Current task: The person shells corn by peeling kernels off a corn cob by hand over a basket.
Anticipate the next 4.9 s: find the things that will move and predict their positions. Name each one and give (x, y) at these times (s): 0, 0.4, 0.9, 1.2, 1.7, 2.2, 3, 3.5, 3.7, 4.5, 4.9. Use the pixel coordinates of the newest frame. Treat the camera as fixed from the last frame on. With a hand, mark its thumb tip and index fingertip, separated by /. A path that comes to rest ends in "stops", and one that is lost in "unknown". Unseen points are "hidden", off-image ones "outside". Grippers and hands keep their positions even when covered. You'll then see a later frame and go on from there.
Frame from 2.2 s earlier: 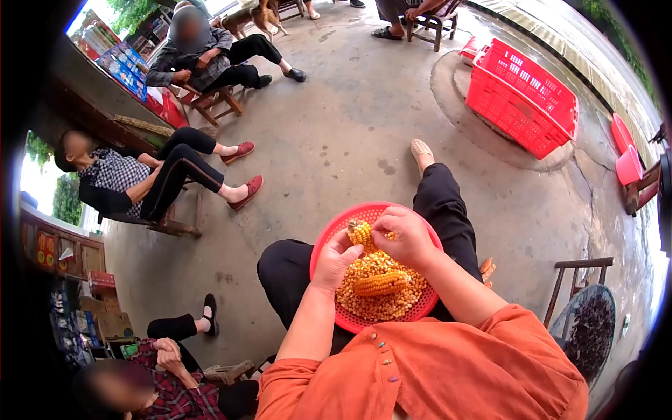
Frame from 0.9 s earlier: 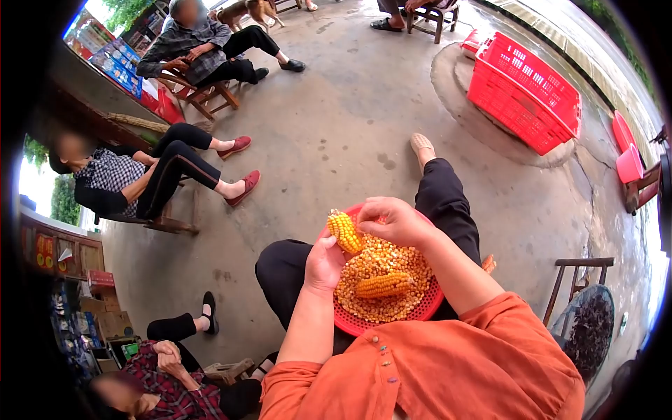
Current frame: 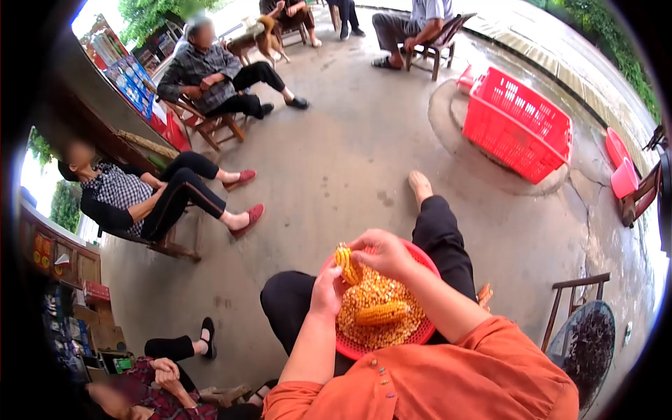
short yellow corn cob: (349, 266) (353, 267) (342, 263) (340, 262) (331, 264) (328, 266) (337, 269) (348, 268) (353, 270) (360, 264) (374, 273)
left hand: (340, 268)/(351, 249) (345, 272)/(354, 252) (326, 268)/(345, 252) (325, 265)/(344, 249) (318, 261)/(340, 247) (312, 255)/(338, 250) (317, 257)/(340, 250) (342, 265)/(345, 252) (354, 270)/(353, 255) (358, 269)/(351, 258) (352, 272)/(356, 256)
right hand: (356, 255)/(353, 247) (362, 253)/(364, 252) (401, 216)/(402, 210) (370, 250)/(370, 249) (356, 267)/(352, 267) (357, 268)/(355, 269) (357, 254)/(355, 254) (360, 257)/(360, 255) (367, 256)/(367, 256) (364, 282)/(362, 254) (368, 289)/(364, 264)

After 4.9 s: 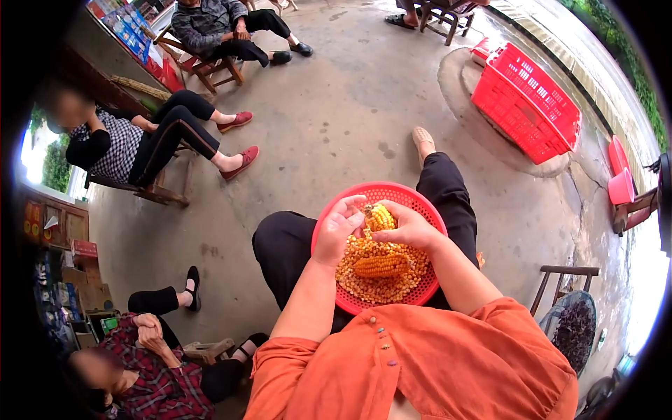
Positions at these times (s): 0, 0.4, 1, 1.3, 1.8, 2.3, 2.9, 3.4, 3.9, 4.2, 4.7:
short yellow corn cob: (381, 219) (380, 224) (378, 227) (378, 227) (379, 226) (380, 229) (379, 231) (372, 227) stops
left hand: (359, 215)/(364, 200) (369, 217)/(370, 214) (368, 220)/(372, 216) (366, 223)/(373, 216) (369, 219)/(374, 215) (370, 223)/(374, 219) (366, 230)/(371, 219) (374, 227)/(373, 212) (365, 219)/(360, 208) stops
right hand: (375, 236)/(370, 209) (376, 242)/(372, 217) (378, 245)/(372, 220) (379, 246)/(371, 222) (377, 243)/(370, 220) (379, 249)/(370, 225) (380, 249)/(372, 227) (374, 249)/(371, 212) (462, 217)/(471, 211) (457, 215)/(467, 213) (448, 215)/(458, 212)

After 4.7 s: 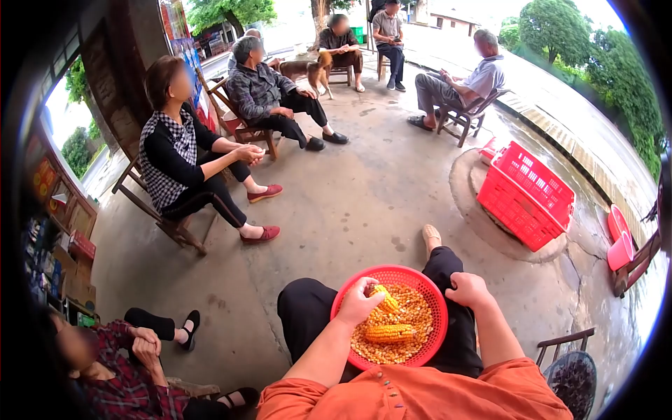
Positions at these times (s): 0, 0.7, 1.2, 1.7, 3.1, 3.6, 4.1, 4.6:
short yellow corn cob: (384, 299) (378, 298) (382, 293) (388, 286) stops
right hand: (449, 291)/(457, 289) (445, 270)/(450, 269) (379, 304)/(378, 284) (388, 298)/(384, 277) (390, 302)/(384, 283) stops

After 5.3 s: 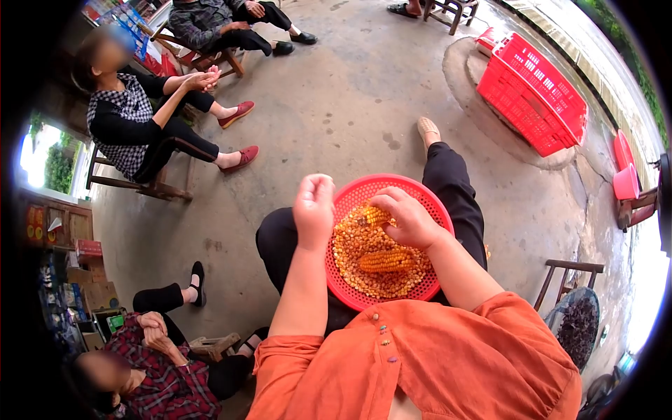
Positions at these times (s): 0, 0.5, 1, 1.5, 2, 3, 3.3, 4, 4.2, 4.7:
short yellow corn cob: (377, 215) (383, 206) (381, 212) (380, 212) (382, 208) (382, 202) stops
left hand: (327, 180)/(330, 184) (350, 200)/(357, 199) (368, 213)/(374, 203) (363, 222)/(372, 204) (376, 218)/(374, 196) (367, 216)/(367, 194) (368, 217)/(367, 193) (365, 206)/(362, 203) (362, 205)/(360, 206) (326, 193)/(330, 192)
right hand: (388, 224)/(374, 205) (388, 219)/(382, 194) (388, 221)/(379, 200) (387, 224)/(379, 200) (383, 221)/(380, 193) (387, 217)/(382, 190) stops

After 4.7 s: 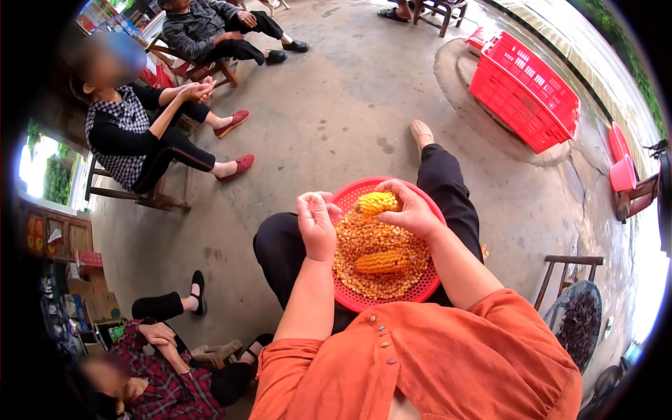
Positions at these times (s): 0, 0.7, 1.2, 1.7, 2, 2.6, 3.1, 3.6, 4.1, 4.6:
short yellow corn cob: (378, 203) (368, 206) (362, 203) (364, 211) (366, 214) (367, 216) (370, 218) (366, 212) (365, 215) (362, 205)
left hand: (319, 197)/(324, 197) (367, 213)/(366, 198) (364, 212)/(358, 194) (365, 218)/(361, 199) (364, 217)/(364, 202) (371, 222)/(367, 205) (376, 227)/(369, 209) (373, 222)/(366, 203) (371, 220)/(360, 204) (361, 216)/(354, 191)
right hand: (378, 218)/(377, 192) (377, 221)/(370, 191) (384, 202)/(384, 196) (389, 214)/(387, 211) (391, 218)/(390, 215) (394, 188)/(392, 184) (385, 191)/(388, 191) (380, 208)/(376, 199) (383, 179)/(385, 181) (387, 206)/(381, 192)

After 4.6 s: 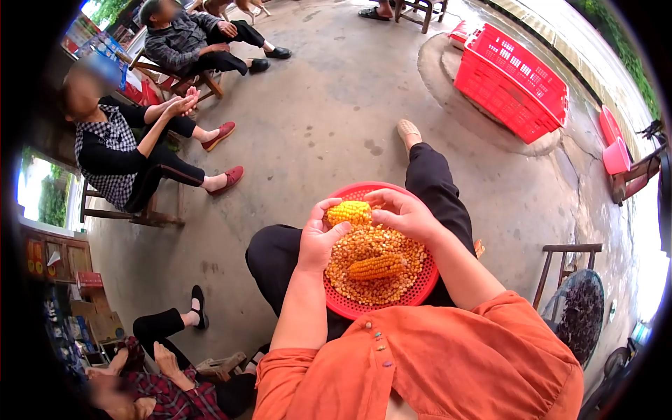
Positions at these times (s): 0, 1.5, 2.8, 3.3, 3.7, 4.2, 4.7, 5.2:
short yellow corn cob: (350, 214) (365, 214) (363, 225) (363, 221) (361, 225) (362, 222) (363, 221) (363, 227)
left hand: (350, 225)/(341, 201) (350, 226)/(352, 207) (350, 230)/(356, 218) (347, 230)/(354, 213) (346, 231)/(352, 215) (346, 235)/(353, 213) (349, 229)/(355, 214) (351, 234)/(358, 220)
right hand: (374, 214)/(368, 199) (368, 215)/(363, 202) (358, 229)/(358, 215) (363, 218)/(362, 211) (360, 228)/(357, 213) (363, 219)/(359, 208) (363, 221)/(360, 211) (359, 233)/(358, 216)

